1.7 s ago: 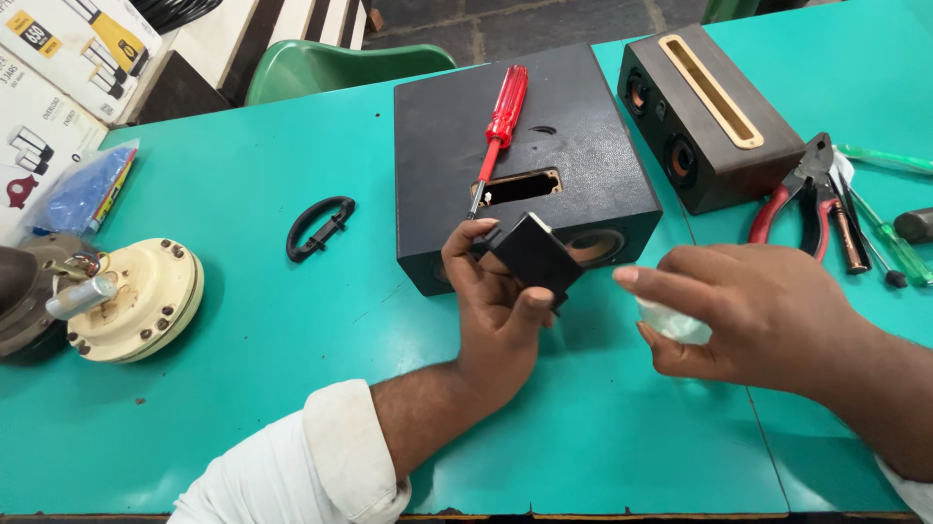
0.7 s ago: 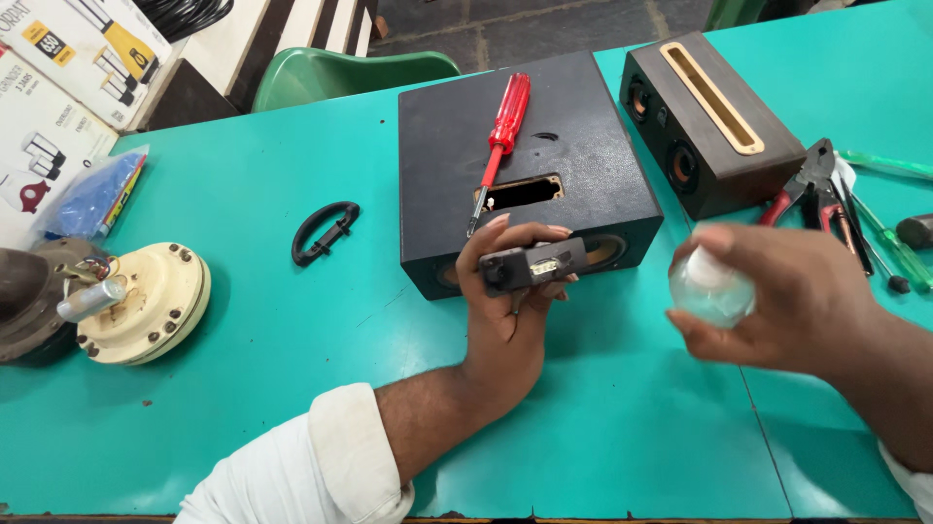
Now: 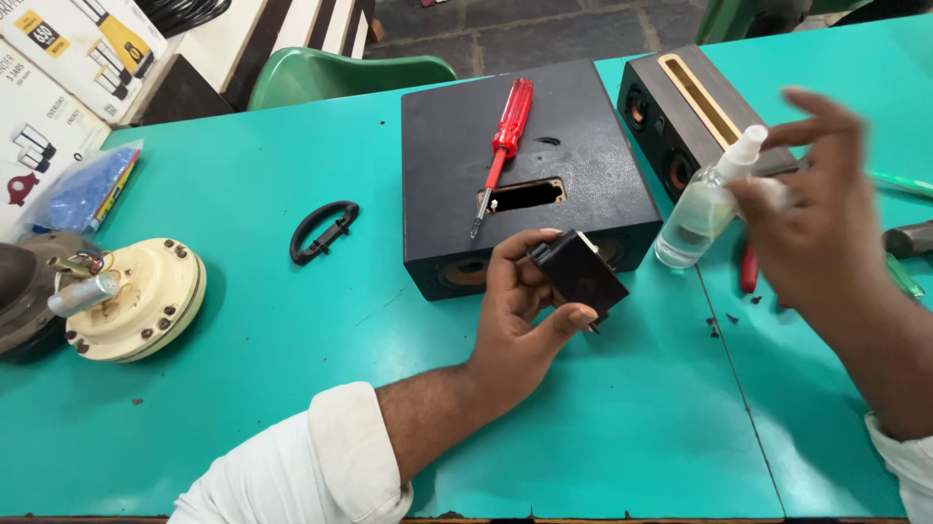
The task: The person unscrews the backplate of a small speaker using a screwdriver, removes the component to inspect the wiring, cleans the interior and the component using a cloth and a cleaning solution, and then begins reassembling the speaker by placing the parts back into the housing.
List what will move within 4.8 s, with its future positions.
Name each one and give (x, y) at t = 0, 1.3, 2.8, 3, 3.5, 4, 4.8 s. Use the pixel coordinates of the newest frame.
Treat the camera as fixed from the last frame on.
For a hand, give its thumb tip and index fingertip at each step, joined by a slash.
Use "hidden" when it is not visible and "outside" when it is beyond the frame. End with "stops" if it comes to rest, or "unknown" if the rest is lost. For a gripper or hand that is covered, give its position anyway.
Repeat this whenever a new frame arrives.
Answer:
small black plastic module: (580, 277) (572, 283) (582, 289) (586, 295) (579, 303) (564, 294) (573, 272)
white cleaning cloth: hidden (595, 247) (606, 262) (627, 274) (583, 284) (599, 282) (615, 276)
left hand: (590, 312)/(553, 235) (599, 314)/(564, 242) (599, 320)/(573, 240) (601, 324)/(585, 245) (586, 317)/(575, 236) (581, 318)/(571, 251) (600, 322)/(571, 244)
right hand: (748, 181)/(797, 107) (624, 324)/(580, 270) (627, 313)/(610, 268) (643, 307)/(633, 289) (630, 323)/(595, 268) (631, 320)/(601, 280) (636, 318)/(623, 300)

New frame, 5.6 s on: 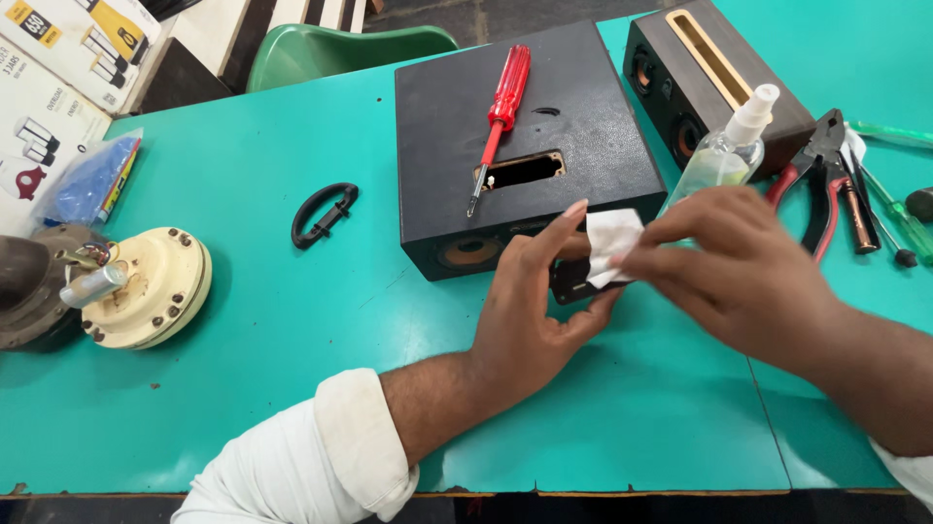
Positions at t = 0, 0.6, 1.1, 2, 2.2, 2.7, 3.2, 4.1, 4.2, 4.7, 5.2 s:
small black plastic module: (577, 279) (600, 273) (616, 277) (619, 290) (621, 292) (623, 277) (637, 276) (679, 205) (686, 210) (688, 203) (689, 197)
clear spray bottle: (722, 162) (722, 162) (722, 162) (782, 155) (795, 155) (786, 147) stops
white cleaning cloth: (612, 245) (711, 234) (698, 275) stops
red screwdriver: (501, 121) (501, 121) (501, 121) (501, 121) (501, 121) (501, 121) (501, 121) (501, 121) (501, 121) (501, 121) (541, 131)
left hand: (614, 298)/(579, 205) (612, 301)/(588, 225) (617, 304)/(623, 245) (609, 318)/(629, 258) (614, 317)/(629, 256) (627, 307)/(618, 240) (627, 302)/(624, 262) (434, 179)/(452, 142) (448, 184)/(467, 136) (543, 218)/(497, 179) (449, 153)/(452, 150)
right hand: (647, 279)/(630, 259) (770, 165)/(757, 158) (728, 247)/(743, 241) (762, 175)/(794, 132) (772, 175)/(804, 108) (659, 310)/(630, 245) (644, 310)/(630, 244) (677, 209)/(683, 160) (675, 201)/(678, 156) (676, 184)/(653, 133) (643, 203)/(667, 108)

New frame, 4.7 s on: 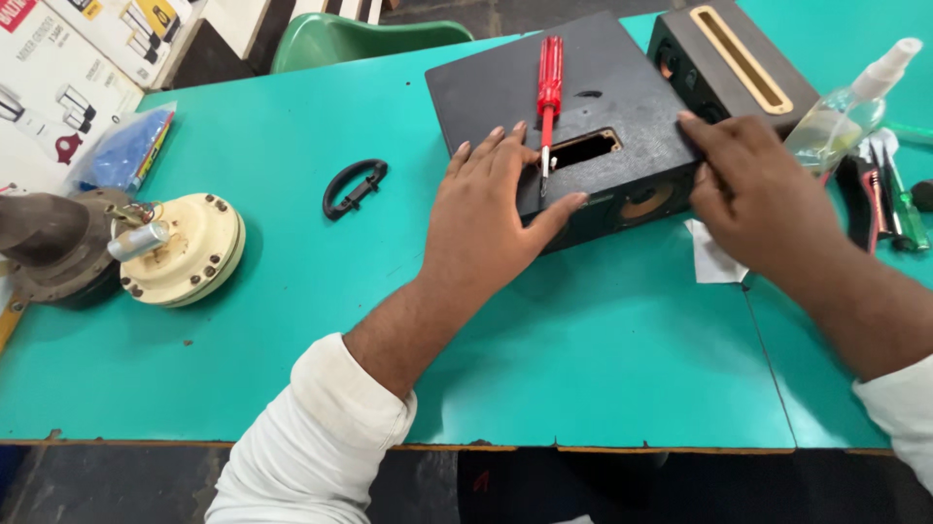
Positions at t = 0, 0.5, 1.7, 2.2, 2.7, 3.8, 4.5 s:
large black speaker box: (566, 131) (571, 140) (549, 117) (534, 114) stops
red screwdriver: (548, 109) (579, 114) (651, 222) (660, 225) (657, 226) (642, 242) (638, 231)
left hand: (573, 200)/(530, 161) (487, 132)/(489, 129) (533, 190)/(525, 105) (539, 169)/(526, 118) (539, 168)/(524, 116) (540, 167)/(527, 118) (534, 163)/(532, 125)
right hand: (705, 173)/(685, 122) (671, 191)/(701, 97) (667, 257)/(663, 204) (676, 249)/(672, 216) (676, 249)/(669, 217) (664, 265)/(643, 242) (668, 289)/(645, 235)

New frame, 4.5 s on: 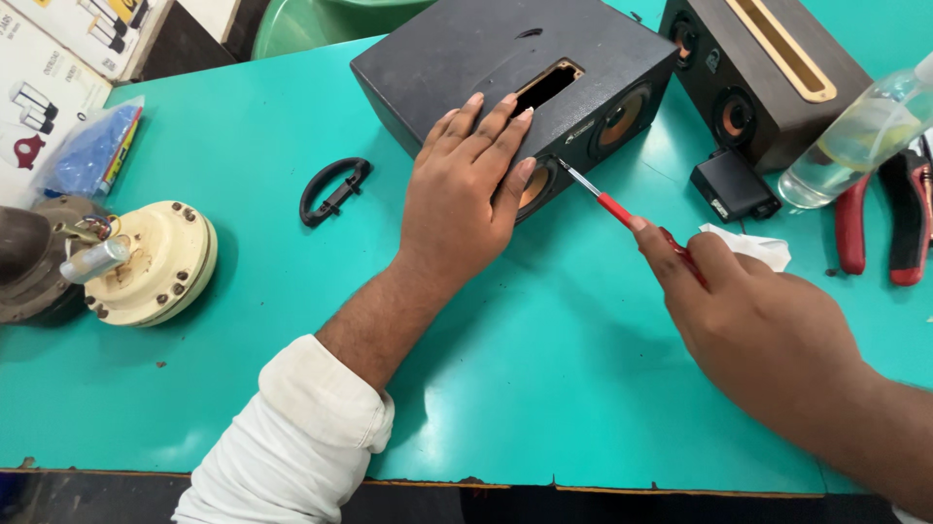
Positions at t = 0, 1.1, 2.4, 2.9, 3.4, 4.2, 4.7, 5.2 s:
large black speaker box: (518, 102) (518, 105) (353, 190) (420, 122) (558, 50) (535, 54) (538, 58) (544, 59)
red screwdriver: (649, 233) (607, 210) (583, 214) (678, 180) (884, 186) stops
red and black pliers: (885, 207) (885, 207) (885, 207) (885, 207) (911, 195) outside outside (880, 137)
left hand: (527, 159)/(524, 114) (561, 104)/(576, 56) (400, 186)/(402, 149) (471, 127)/(477, 92) (610, 57)/(620, 17) (599, 60)/(609, 24) (602, 62)/(611, 27) (603, 66)/(616, 29)
right hand: (682, 300)/(656, 238) (637, 280)/(604, 202) (586, 269)/(562, 221) (653, 223)/(642, 184) (910, 171)/outside (867, 184)/(929, 185) outside unknown

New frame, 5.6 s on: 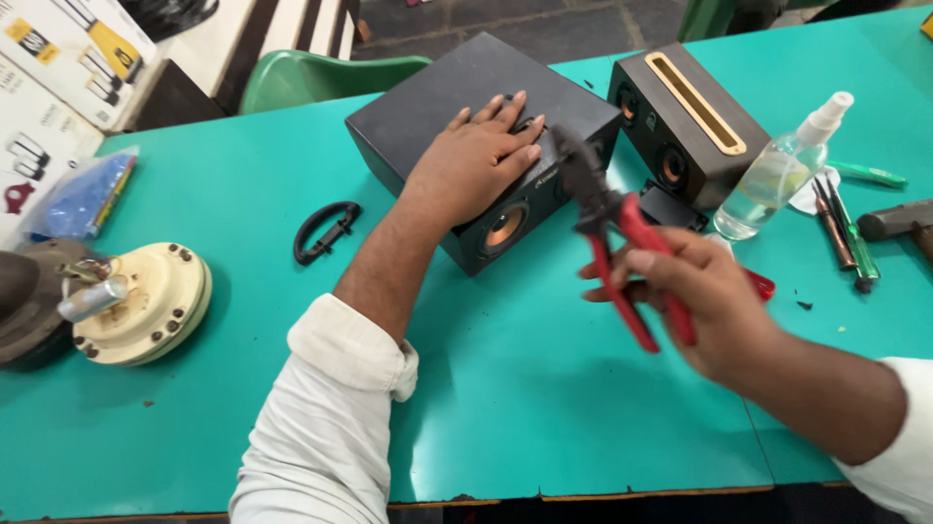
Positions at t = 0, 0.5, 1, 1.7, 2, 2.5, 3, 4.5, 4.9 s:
red and black pliers: (612, 226) (594, 276) (597, 270) (605, 260) (603, 264) stops
right hand: (643, 263)/(619, 258) (632, 299)/(601, 302) (624, 287)/(596, 288) (624, 273)/(600, 273) (624, 273)/(599, 270) (627, 288)/(595, 285) (625, 290)/(596, 288) (619, 286)/(599, 287) (615, 279)/(592, 274)

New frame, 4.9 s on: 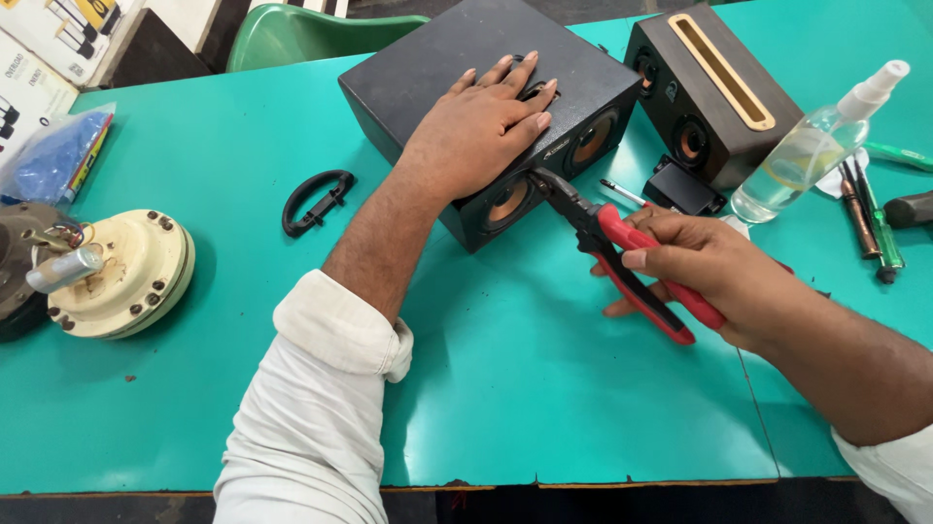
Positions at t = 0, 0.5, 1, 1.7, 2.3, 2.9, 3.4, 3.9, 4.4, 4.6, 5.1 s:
red and black pliers: (608, 239) (596, 229) (624, 226) (608, 239) (617, 237) (614, 250) (742, 261) (773, 269) stops
green screwdriver: (880, 229) (880, 229) (880, 229) (880, 229) (880, 229) (880, 229) (880, 229) (880, 229) (903, 201) (911, 191) (928, 170)
right hand: (629, 255)/(603, 250) (608, 298)/(616, 268) (649, 247)/(614, 231) (641, 256)/(597, 243) (650, 246)/(599, 235) (642, 297)/(628, 278) (788, 319)/(794, 288) (830, 285)/(843, 254) (872, 204)/(884, 189) (861, 197)/(883, 192) (931, 127)/outside

